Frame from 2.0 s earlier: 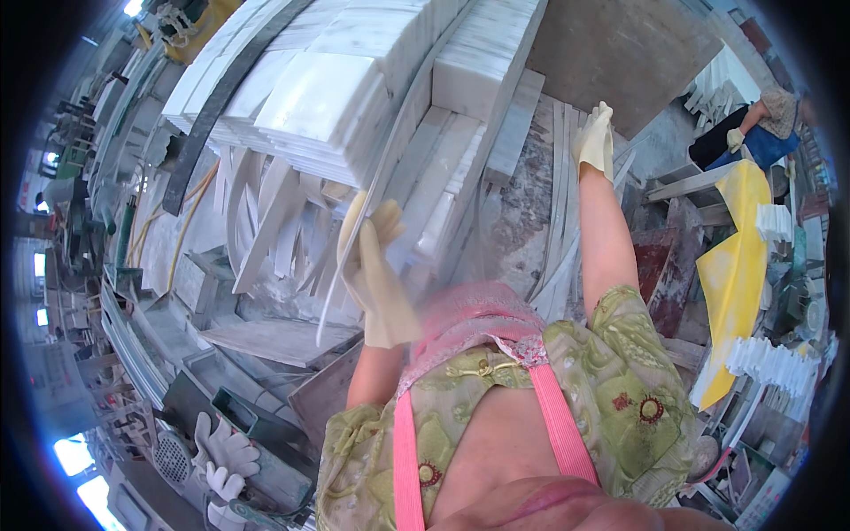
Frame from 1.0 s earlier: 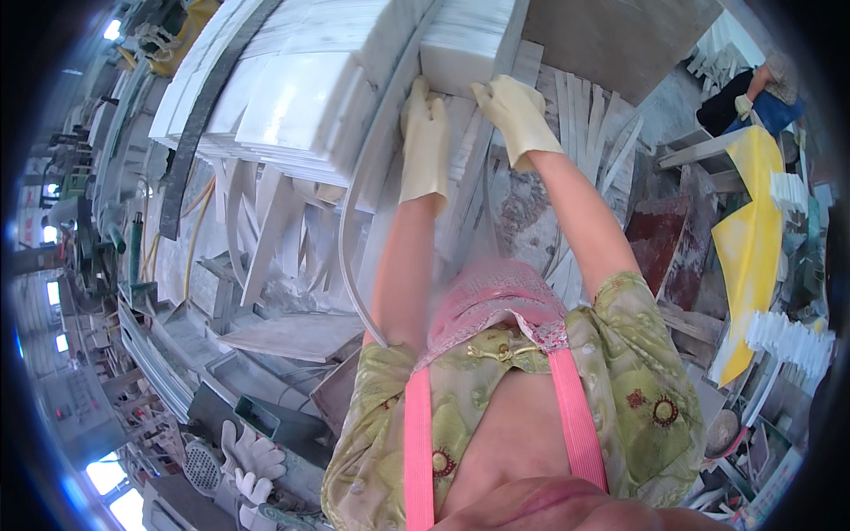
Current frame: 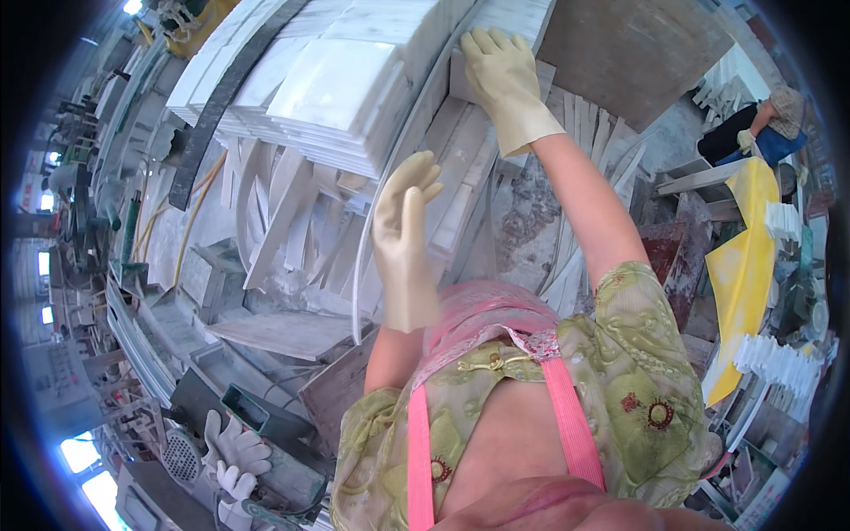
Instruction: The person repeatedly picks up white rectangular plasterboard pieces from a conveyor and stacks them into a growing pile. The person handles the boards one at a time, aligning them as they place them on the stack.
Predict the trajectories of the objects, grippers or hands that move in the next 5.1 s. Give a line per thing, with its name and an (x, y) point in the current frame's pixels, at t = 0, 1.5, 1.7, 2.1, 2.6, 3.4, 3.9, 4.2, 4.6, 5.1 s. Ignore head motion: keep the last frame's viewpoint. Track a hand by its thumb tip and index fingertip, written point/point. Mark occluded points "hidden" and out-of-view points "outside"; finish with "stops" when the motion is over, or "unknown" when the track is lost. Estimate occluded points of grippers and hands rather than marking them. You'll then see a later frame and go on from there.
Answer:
stack of white square tiles: hidden (732, 452) (732, 452) (732, 452) (729, 457) (734, 441) (734, 433) (738, 440) (747, 426) (719, 382)
left hand: (415, 183)/(415, 158) (656, 481)/(655, 472) (683, 467)/(678, 463) (729, 435)/(724, 438) (750, 400)/(740, 412) (739, 423)/(732, 423) (739, 418)/(732, 420) (738, 423)/(732, 425) (734, 418)/(727, 418) (731, 375)/(719, 364)
right hand: (475, 61)/(469, 41) (659, 467)/(657, 464) (679, 463)/(676, 457) (701, 465)/(695, 459) (716, 460)/(724, 462) (723, 449)/(728, 443) (724, 437)/(735, 428) (731, 441)/(740, 434) (753, 426)/(752, 422) (728, 386)/(723, 384)

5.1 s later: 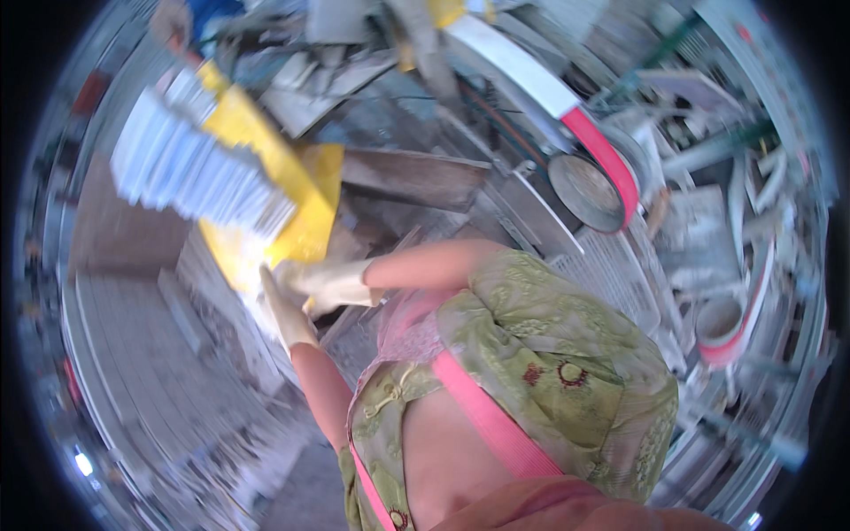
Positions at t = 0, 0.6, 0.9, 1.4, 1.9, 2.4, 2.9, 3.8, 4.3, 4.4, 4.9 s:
stack of white square tiles: (282, 285) hidden hidden hidden hidden hidden (279, 292) (280, 292) (288, 283) (289, 282) (297, 273)
small bunch of white square tiles: hidden (559, 105) (559, 105) (559, 105) (559, 105) (559, 105) (572, 121) (546, 101) (542, 83) (545, 77) (303, 231)
left hand: (265, 268)/(278, 267) (297, 228)/(288, 226) (312, 196)/(303, 195) (321, 177)/(314, 175) (301, 191)/(297, 189) (257, 237)/(259, 235) (266, 282)/(261, 281) (265, 281)/(262, 278) (283, 267)/(278, 278) (281, 265)/(278, 276) (285, 255)/(287, 260)
right hand: (273, 279)/(268, 291) (571, 120)/(587, 110) (565, 138)/(581, 131) (565, 136)/(579, 130) (571, 145)/(582, 140) (580, 154)/(590, 145) (585, 149)/(583, 115) (549, 121)/(545, 87) (549, 99)/(537, 76) (546, 86)/(544, 71) (293, 256)/(298, 237)

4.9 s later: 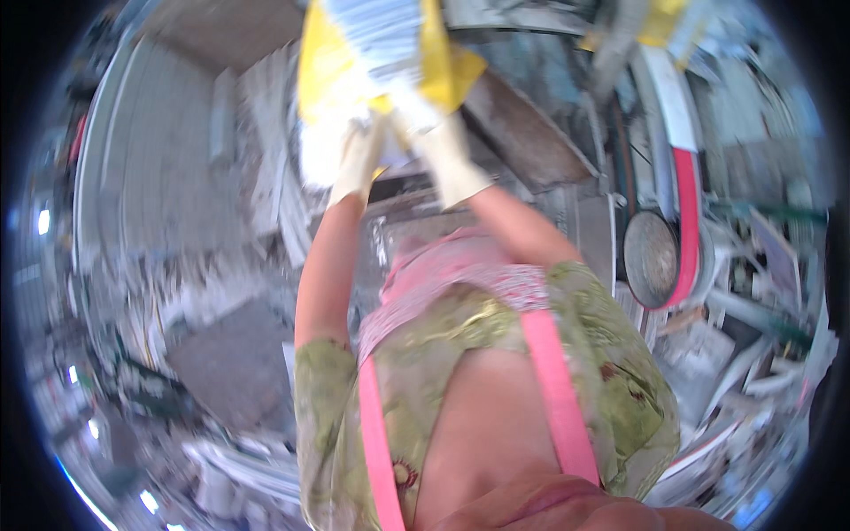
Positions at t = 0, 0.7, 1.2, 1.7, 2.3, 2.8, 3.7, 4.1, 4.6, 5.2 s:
stack of white square tiles: (376, 139) (371, 137) (370, 136) (368, 138) (384, 132) (395, 132) (391, 134) (393, 131) (386, 134) (386, 133)
small bunch of white square tiles: hidden (683, 139) (672, 131) (663, 107) (671, 82) (426, 93) hidden hidden hidden hidden
small bunch of white square tiles: hidden hidden hidden hidden hidden hidden (647, 74) (650, 85) (673, 151) (668, 114)
left hand: (380, 115)/(373, 122) (379, 120)/(349, 119) (373, 121)/(346, 115) (375, 120)/(342, 118) (404, 113)/(360, 115) (392, 114)/(366, 114) (392, 113)/(358, 112) (396, 108)/(354, 116) (387, 109)/(357, 112) (389, 105)/(362, 109)
right hand: (391, 121)/(403, 108) (643, 119)/(642, 112) (664, 144)/(671, 118) (655, 125)/(662, 93) (672, 93)/(677, 90) (416, 108)/(421, 104) (640, 61)/(656, 61) (632, 60)/(653, 58) (670, 154)/(678, 130) (673, 136)/(686, 118)

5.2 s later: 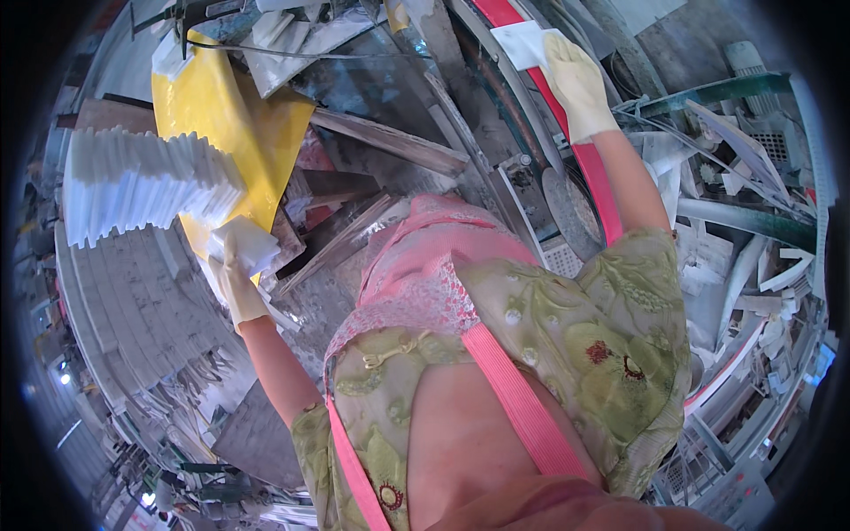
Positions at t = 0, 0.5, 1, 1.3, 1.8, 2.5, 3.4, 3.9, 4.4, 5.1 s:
small bunch of white square tiles: (523, 45) (514, 35) (375, 88) (265, 203) (255, 220) hidden hidden hidden hidden hidden
left hand: (227, 232)/(223, 233) (228, 232)/(221, 232) (228, 226)/(225, 231) (226, 225)/(224, 228) (225, 224)/(229, 222) (256, 233)/(230, 250) (267, 263)/(214, 258) (233, 297)/(237, 285) (233, 290)/(234, 287) (269, 261)/(227, 267)
right hand: (542, 67)/(548, 38) (523, 46)/(511, 23) (377, 71)/(375, 54) (252, 209)/(256, 190) (258, 242)/(244, 209) (285, 233)/(260, 218) (280, 253)/(263, 225) (230, 235)/(226, 230) (234, 239)/(230, 236) (234, 241)/(230, 237)

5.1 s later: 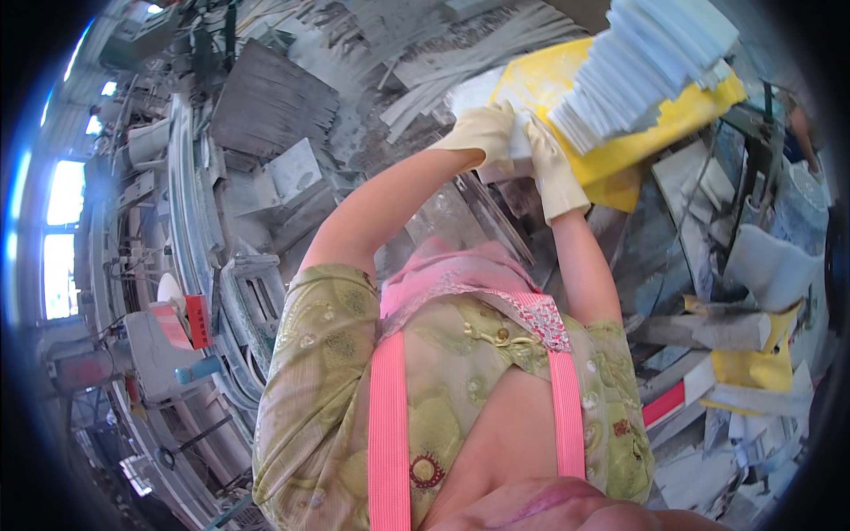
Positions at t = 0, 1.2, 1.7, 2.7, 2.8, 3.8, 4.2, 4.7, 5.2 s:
stack of white square tiles: (507, 143) (347, 43) outside outside stops
left hand: (505, 169)/(497, 112) (343, 43)/(364, 47) outside outside outside outside outside outside outside
right hand: (525, 124)/(523, 112) (349, 41)/(361, 43) outside outside outside outside outside outside outside

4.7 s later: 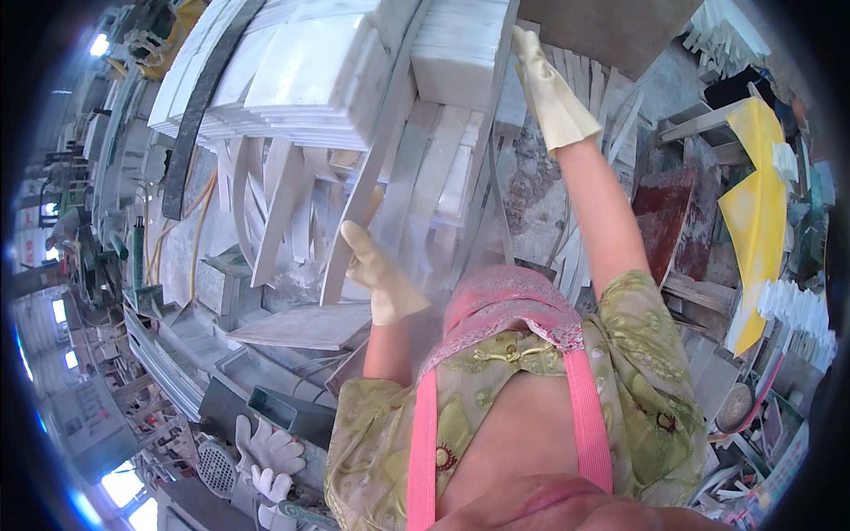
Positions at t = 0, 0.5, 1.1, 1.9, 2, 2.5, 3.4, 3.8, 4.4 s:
long thin white strip: (379, 146) (380, 146) (387, 158) (379, 172) (379, 172) (379, 172) (379, 172) (379, 172) hidden
long narrow grey-white strip: (491, 119) (490, 112) (477, 159) hidden hidden hidden hidden hidden hidden
left hand: (345, 222)/(360, 194) (344, 221)/(363, 196) (392, 224)/(400, 202) (510, 216)/(517, 199) (522, 214)/(529, 198) (629, 294)/(630, 281) (664, 368)/(662, 363) (682, 372)/(679, 366) (712, 412)/(709, 408)
right hand: (504, 60)/(513, 36) (514, 18)/outside (425, 57)/(438, 30) (598, 297)/(601, 280) (600, 315)/(604, 303) (635, 325)/(624, 329) (626, 400)/(624, 399) (642, 401)/(638, 398) (696, 403)/(692, 396)

